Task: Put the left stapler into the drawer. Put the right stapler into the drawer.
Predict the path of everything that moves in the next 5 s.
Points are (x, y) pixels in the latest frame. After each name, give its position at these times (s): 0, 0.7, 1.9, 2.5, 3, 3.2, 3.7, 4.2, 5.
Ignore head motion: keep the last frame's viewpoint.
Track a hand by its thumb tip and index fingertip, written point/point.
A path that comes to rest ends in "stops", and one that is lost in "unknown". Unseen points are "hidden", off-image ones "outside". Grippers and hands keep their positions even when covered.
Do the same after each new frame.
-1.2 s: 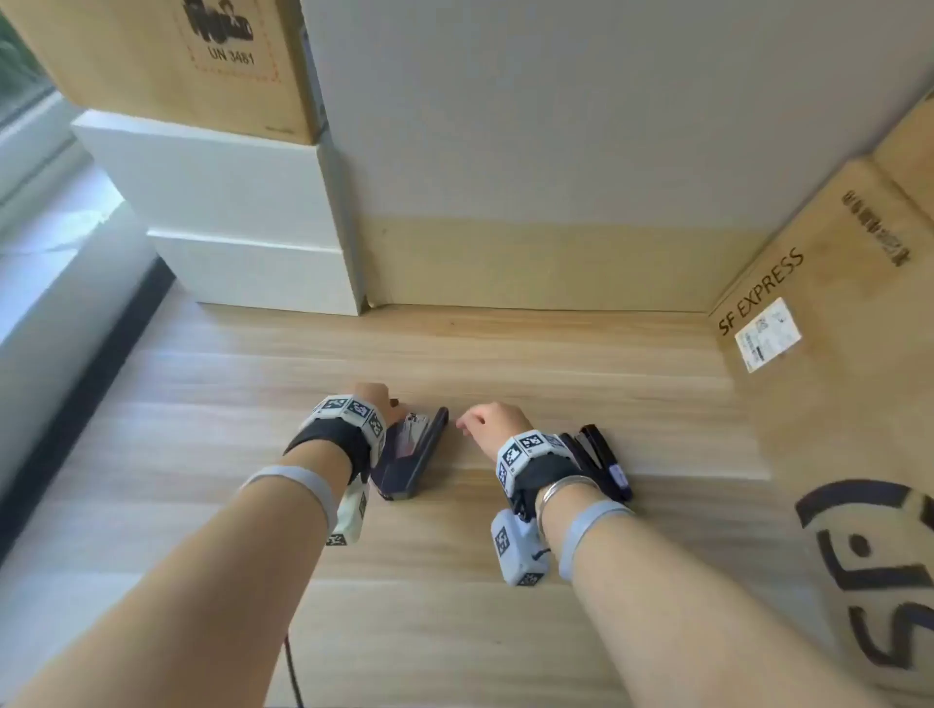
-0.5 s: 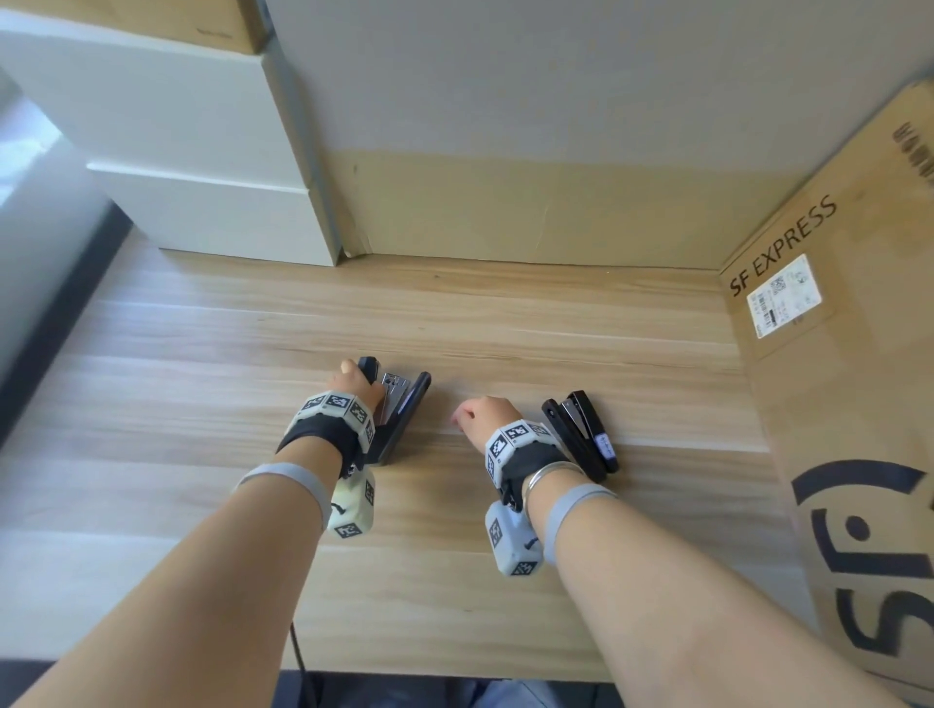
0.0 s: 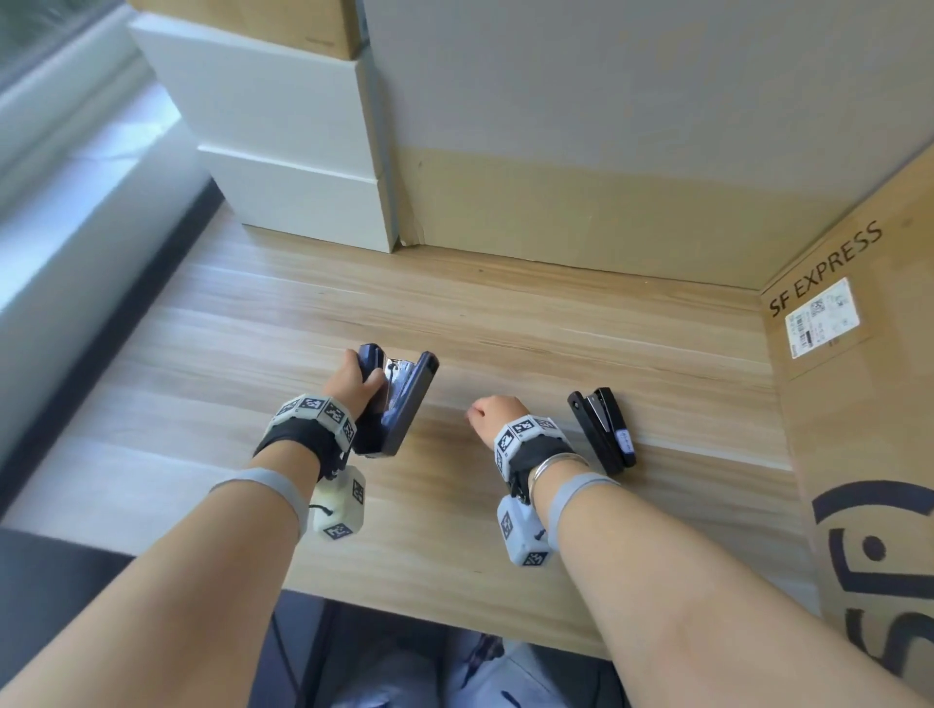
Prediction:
large black stapler: (391, 401) (117, 597) (163, 629) (169, 629) (143, 653) stops
small black stapler: (603, 429) (603, 429) (603, 429) (603, 429) (603, 429) (603, 429) (609, 417) (591, 417) (350, 439)
left hand: (378, 370)/(361, 372) (120, 574)/(106, 549) (178, 637)/(144, 631) (185, 643)/(152, 636) (111, 598)/(96, 600) (157, 527)/(144, 529) (378, 427)/(373, 425) (416, 413)/(410, 412) (331, 432)/(336, 448)
right hand: (476, 408)/(478, 428) (324, 476)/(321, 448) (289, 476)/(306, 431) (293, 475)/(306, 430) (294, 485)/(306, 443) (324, 479)/(334, 443) (552, 431)/(559, 402) (589, 446)/(619, 415) (337, 487)/(361, 423)

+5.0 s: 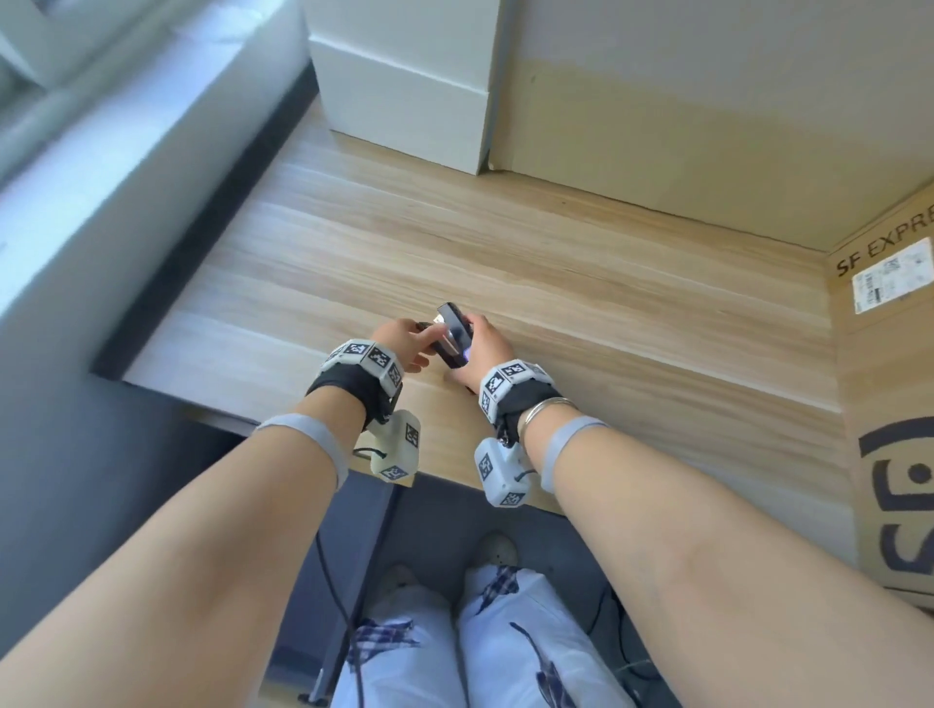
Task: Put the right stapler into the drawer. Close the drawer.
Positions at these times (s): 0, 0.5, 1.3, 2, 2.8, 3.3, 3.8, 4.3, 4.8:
small black stapler: (454, 334) (298, 413) (281, 517) (304, 503) (286, 518) (286, 518) hidden hidden hidden
gray drawer with wooden front: (328, 569) (328, 569) (328, 569) (328, 569) (286, 562) (287, 552) (308, 504) (316, 457) (314, 462)
left hand: (444, 323)/(439, 342) (319, 384)/(294, 384) (306, 519)/(292, 507) (316, 511)/(302, 506) (173, 700)/outside (220, 676)/(185, 676) (277, 542)/(259, 555) (308, 459)/(291, 463) (303, 457)/(296, 454)
right hand: (445, 373)/(464, 321) (345, 404)/(345, 367) (385, 369)/(381, 330) (384, 372)/(382, 332) (389, 372)/(382, 334) (389, 372)/(383, 334) (388, 374)/(381, 335) stops

